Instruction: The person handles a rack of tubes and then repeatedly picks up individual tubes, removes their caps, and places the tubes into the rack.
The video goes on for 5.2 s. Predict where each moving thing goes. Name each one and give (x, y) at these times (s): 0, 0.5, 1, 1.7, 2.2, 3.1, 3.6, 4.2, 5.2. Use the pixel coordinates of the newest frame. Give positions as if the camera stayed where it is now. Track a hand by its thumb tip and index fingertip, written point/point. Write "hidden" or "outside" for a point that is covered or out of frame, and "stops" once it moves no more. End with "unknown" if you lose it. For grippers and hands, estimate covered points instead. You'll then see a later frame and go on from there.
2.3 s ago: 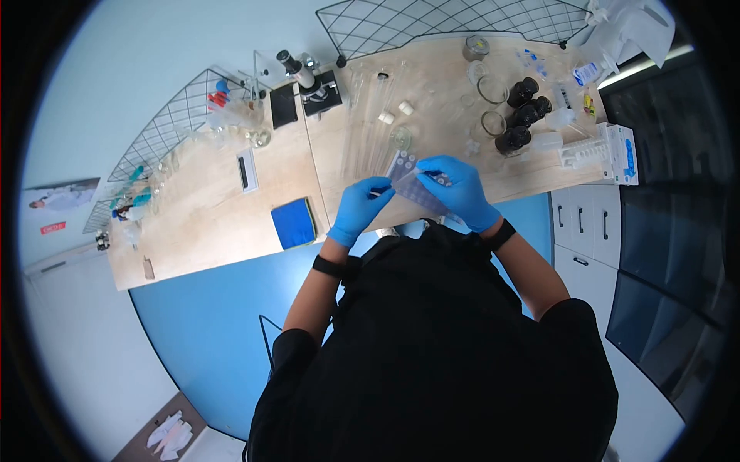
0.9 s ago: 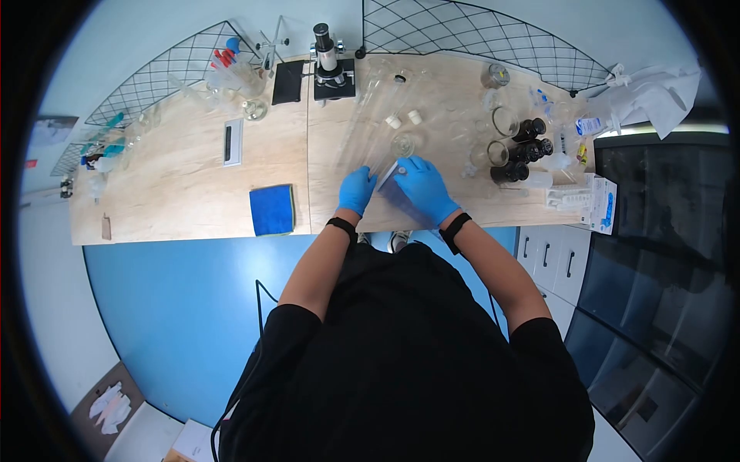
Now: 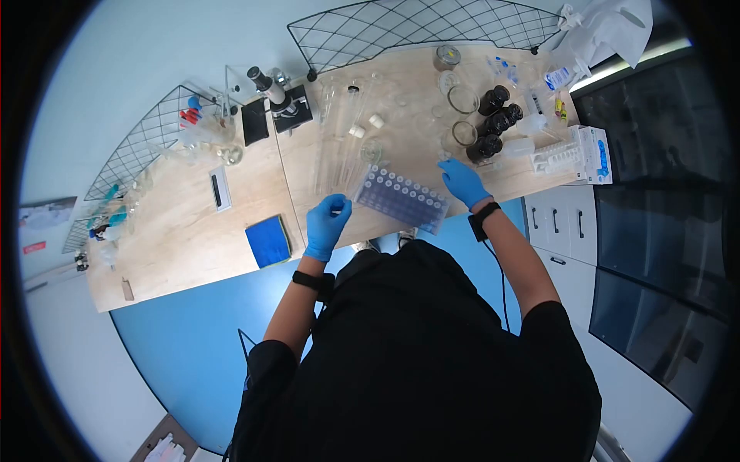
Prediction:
clear plastic tube: (355, 187) (393, 199) (408, 188) (395, 199) (383, 199) (379, 187) hidden hidden hidden
clear plastic tube: hidden hidden hidden hidden hidden hidden (345, 179) (343, 183) (400, 184)
small white tube cap: (445, 157) (442, 163) (438, 172) (417, 185) (392, 194) (382, 185) hidden hidden hidden
left hand: (347, 202)/(341, 198) (377, 215)/(372, 206) (384, 208)/(380, 197) (373, 217)/(370, 208) (374, 207)/(370, 202) (344, 192)/(341, 188) (347, 190)/(341, 187) (324, 197)/(326, 196) (372, 199)/(376, 192)
right hand: (444, 173)/(440, 165) (438, 165)/(437, 164) (442, 180)/(440, 173) (427, 192)/(420, 183) (399, 199)/(399, 196) (388, 192)/(385, 188) (446, 177)/(443, 172) (434, 184)/(429, 181) (438, 179)/(433, 171)

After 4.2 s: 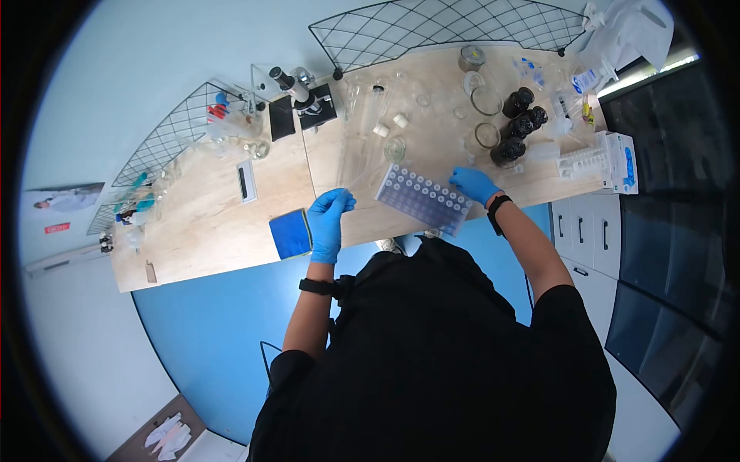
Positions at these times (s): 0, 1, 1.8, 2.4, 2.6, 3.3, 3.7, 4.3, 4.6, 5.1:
clear plastic tube: (362, 181) (414, 184) (414, 201) (404, 190) (401, 188) hidden hidden hidden hidden hidden
clear plastic tube: hidden hidden hidden hidden hidden (376, 178) (376, 180) (370, 196) (382, 189) (405, 186)
small white tube cap: hidden (444, 172) (430, 186) (406, 185) (405, 184) hidden hidden hidden hidden hidden
small white tube cap: hidden hidden hidden hidden hidden hidden hidden hidden (418, 149) (428, 170)
left hand: (343, 194)/(345, 192) (386, 198)/(391, 191) (398, 220)/(400, 212) (376, 196)/(374, 197) (374, 192)/(373, 193) (374, 195)/(375, 187) (371, 198)/(368, 187) (361, 220)/(358, 207) (367, 214)/(368, 199) (383, 206)/(390, 190)
right hand: (457, 186)/(452, 182) (452, 180)/(448, 173) (439, 190)/(434, 182) (411, 193)/(410, 187) (410, 197)/(409, 191) (445, 168)/(442, 162) (456, 170)/(452, 165) (409, 163)/(407, 164) (421, 154)/(420, 151) (436, 176)/(431, 168)

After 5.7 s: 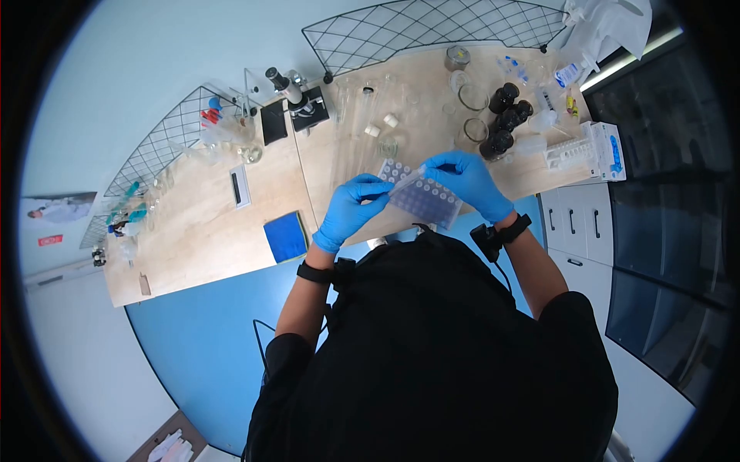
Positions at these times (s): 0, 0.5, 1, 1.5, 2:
small white tube cap: (423, 167) (421, 180) (410, 178) hidden hidden
left hand: (385, 198)/(392, 187) (362, 195)/(361, 191) (368, 194)/(368, 183) (366, 183)/(361, 177) (359, 188)/(355, 181)
right hand: (431, 174)/(427, 166) (423, 186)/(423, 178) (415, 190)/(412, 185) (447, 185)/(445, 177) (458, 167)/(455, 163)

